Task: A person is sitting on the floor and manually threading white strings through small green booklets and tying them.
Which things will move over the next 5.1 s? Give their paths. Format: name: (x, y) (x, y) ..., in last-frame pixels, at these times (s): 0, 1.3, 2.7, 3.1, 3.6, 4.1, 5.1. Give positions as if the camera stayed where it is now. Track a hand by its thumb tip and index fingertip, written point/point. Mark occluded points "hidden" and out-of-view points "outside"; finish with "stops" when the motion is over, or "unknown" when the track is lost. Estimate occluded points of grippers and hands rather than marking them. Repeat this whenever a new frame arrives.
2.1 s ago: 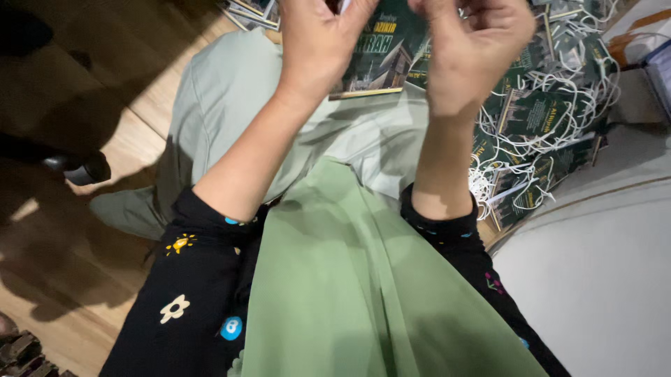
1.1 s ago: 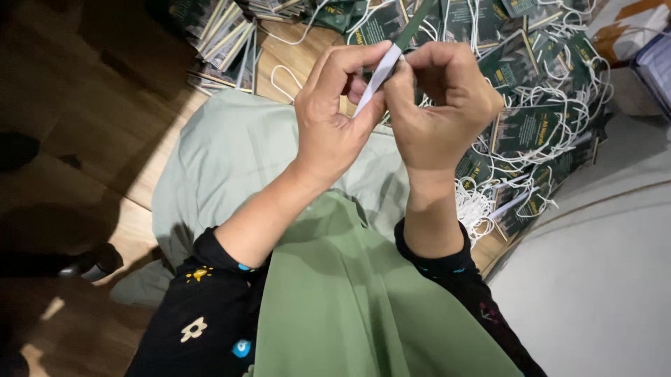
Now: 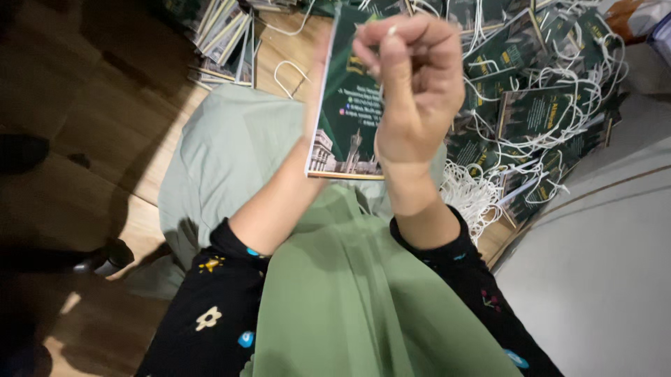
green Al Hijrah booklet: (350, 96) (352, 83) (356, 92) (357, 101) (361, 110) (362, 117) (369, 127)
single white string: (392, 34) (376, 42) (390, 54) (458, 36) (423, 61) (418, 70) (423, 73)
left hand: (360, 64)/(398, 41) (376, 112)/outside (386, 132)/(420, 3) (352, 117)/outside (347, 153)/(422, 19) (357, 177)/(410, 43) (370, 192)/(418, 61)
right hand: (394, 50)/(400, 43) (387, 53)/(393, 55) (402, 62)/(403, 66) (453, 49)/(464, 53) (430, 75)/(433, 81) (429, 83)/(432, 83) (428, 85)/(429, 86)

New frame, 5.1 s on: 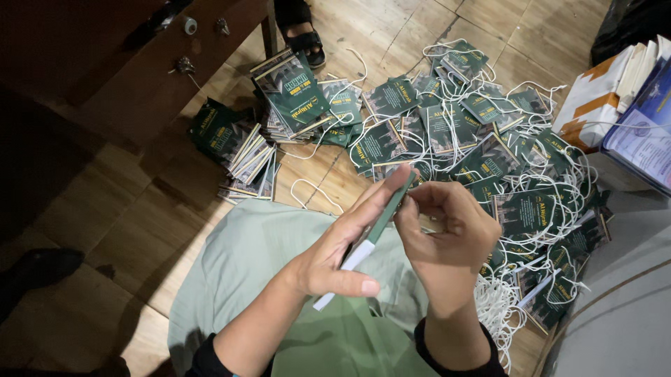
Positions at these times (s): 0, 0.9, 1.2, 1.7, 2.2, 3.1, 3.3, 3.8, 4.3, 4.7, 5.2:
green Al Hijrah booklet: (369, 239) (370, 250) (358, 251) (351, 254) (343, 257) (346, 262) (343, 253) (221, 248) (259, 239) (308, 253) (232, 255)
single white string: (409, 195) (409, 204) (399, 204) (393, 210) (383, 212) (380, 211) (373, 206) (338, 257) (332, 267) stops
bundle of white strings: (497, 309) (497, 309) (497, 309) (497, 309) (497, 309) (497, 309) (497, 309) (497, 309) (497, 309) (480, 294) (310, 193)
left hand: (373, 293)/(401, 190) (381, 312)/(403, 201) (368, 313)/(394, 198) (355, 311)/(383, 200) (346, 299)/(371, 192) (360, 308)/(368, 210) (360, 296)/(364, 195) (206, 241)/(210, 198) (238, 233)/(256, 191) (291, 243)/(310, 197) (209, 251)/(229, 190)
right hand: (415, 204)/(415, 204) (417, 213)/(415, 213) (402, 213)/(402, 212) (398, 218)/(401, 216) (386, 223)/(395, 212) (384, 219)/(383, 221) (375, 211)/(376, 212) (362, 205)/(362, 199) (379, 223)/(374, 218) (462, 298)/(486, 306) (334, 241)/(338, 214)

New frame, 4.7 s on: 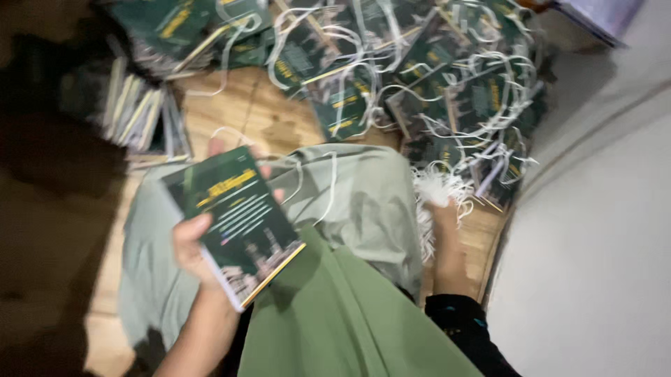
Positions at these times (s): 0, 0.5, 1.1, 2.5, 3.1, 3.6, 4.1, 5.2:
green Al Hijrah booklet: (235, 225) (118, 267) (24, 287) (230, 246) (263, 259) (241, 245) (237, 258) (251, 246)
single white string: (296, 194) (296, 194) (296, 194) (319, 204) (341, 157) (317, 191) (301, 192) (316, 199)
bundle of white strings: (440, 194) (231, 135) (230, 137) (217, 143) stops
left hand: (202, 224)/(214, 149) (66, 283)/(76, 175) outside (228, 269)/(262, 173) (260, 289)/(298, 186) (249, 283)/(260, 155) (255, 291)/(263, 169) (283, 283)/(264, 166)
right hand: (423, 200)/(446, 199) (279, 182)/(275, 149) (189, 131)/(185, 131) (295, 180)/(294, 178) (331, 168)/(314, 157) (296, 202)/(295, 200) (264, 230)/(265, 223) (276, 238)/(283, 214)

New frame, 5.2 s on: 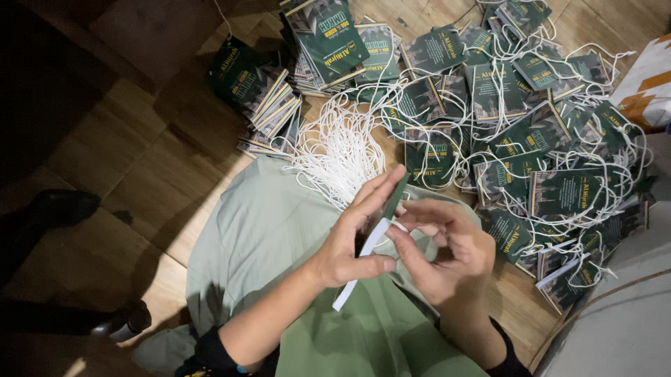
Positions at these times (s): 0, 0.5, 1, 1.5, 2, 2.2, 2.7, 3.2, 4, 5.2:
green Al Hijrah booklet: (373, 236) (376, 228) (379, 230) (382, 241) (383, 239) (386, 246) (395, 243) (392, 231) (394, 250) (365, 198)
single white string: (394, 228) (397, 223) (401, 228) (406, 236) (415, 237) (417, 247) (429, 243) hidden hidden (403, 212)
left hand: (392, 272)/(401, 180) (393, 265)/(400, 173) (398, 269)/(402, 177) (401, 281)/(407, 186) (408, 281)/(410, 185) (409, 285)/(412, 184) (414, 287)/(421, 186) (402, 275)/(407, 171) (404, 285)/(417, 184) (401, 244)/(385, 158)
right hand: (393, 237)/(406, 221) (393, 237)/(403, 229) (409, 233)/(407, 236) (412, 242)/(412, 242) (424, 241)/(423, 239) (420, 247)/(426, 251) (431, 250)/(437, 250) (410, 247)/(426, 227) (416, 246)/(413, 249) (408, 223)/(411, 214)

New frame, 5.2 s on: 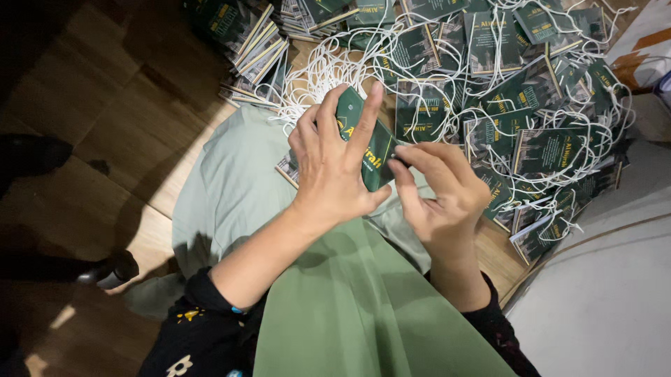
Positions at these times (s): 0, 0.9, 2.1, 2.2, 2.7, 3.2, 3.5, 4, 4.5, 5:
green Al Hijrah booklet: (356, 141) (342, 130) (376, 141) (375, 141) (375, 139) (380, 142) (378, 141) (381, 133) (365, 133) (345, 133)
single white string: (394, 154) (371, 189) (368, 186) (371, 152) (369, 185) (373, 184) (372, 185) (399, 163) (403, 178) (373, 188)
left hand: (389, 192)/(378, 98) (349, 145)/(315, 84) (373, 162)/(351, 161) (372, 164)/(352, 162) (376, 162)/(353, 160) (375, 162)/(360, 164) (376, 161)/(360, 160) (383, 163)/(381, 163) (379, 170)/(386, 171) (385, 164)/(391, 157)
right hand: (399, 166)/(403, 156) (461, 139)/(457, 131) (377, 156)/(403, 188) (375, 157)/(400, 192) (377, 160)/(396, 143) (383, 158)/(388, 158) (382, 163)/(394, 154) (398, 164)/(406, 162) (410, 183)/(424, 168) (398, 168)/(423, 178)

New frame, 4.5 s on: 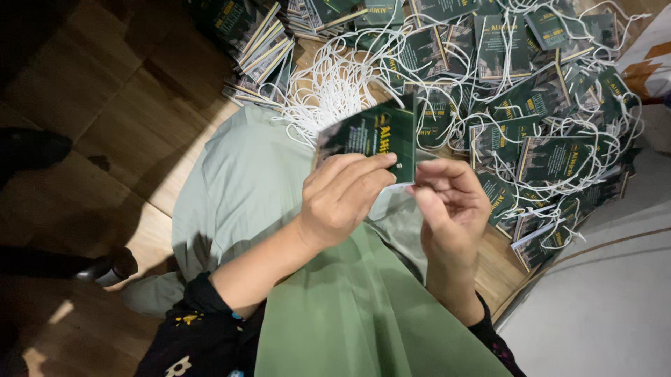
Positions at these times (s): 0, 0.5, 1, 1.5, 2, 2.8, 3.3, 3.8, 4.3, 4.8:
green Al Hijrah booklet: (372, 141) (360, 139) (369, 140) (349, 191) (379, 136) (373, 175) (371, 179) (356, 205) (349, 207) (349, 207)
single white string: (409, 188) (378, 196) (374, 201) (355, 169) (360, 148) (361, 179) (362, 187) (337, 188) (328, 181) (312, 119)
left hand: (387, 183)/(393, 184) (392, 175)/(398, 168) (373, 166)/(373, 166) (338, 142)/(343, 141) (334, 136)/(327, 130) (342, 89)/(364, 132) (332, 114)/(340, 147) (340, 30)/(334, 69) (342, 75)/(353, 102) (313, 61)/(328, 71)
right hand: (416, 194)/(431, 178) (404, 177)/(429, 187) (385, 171)/(388, 156) (344, 181)/(356, 128) (391, 135)/(401, 127) (385, 162)/(385, 147) (385, 169)/(387, 154) (364, 190)/(373, 162) (328, 174)/(338, 160) (292, 177)/(290, 177)

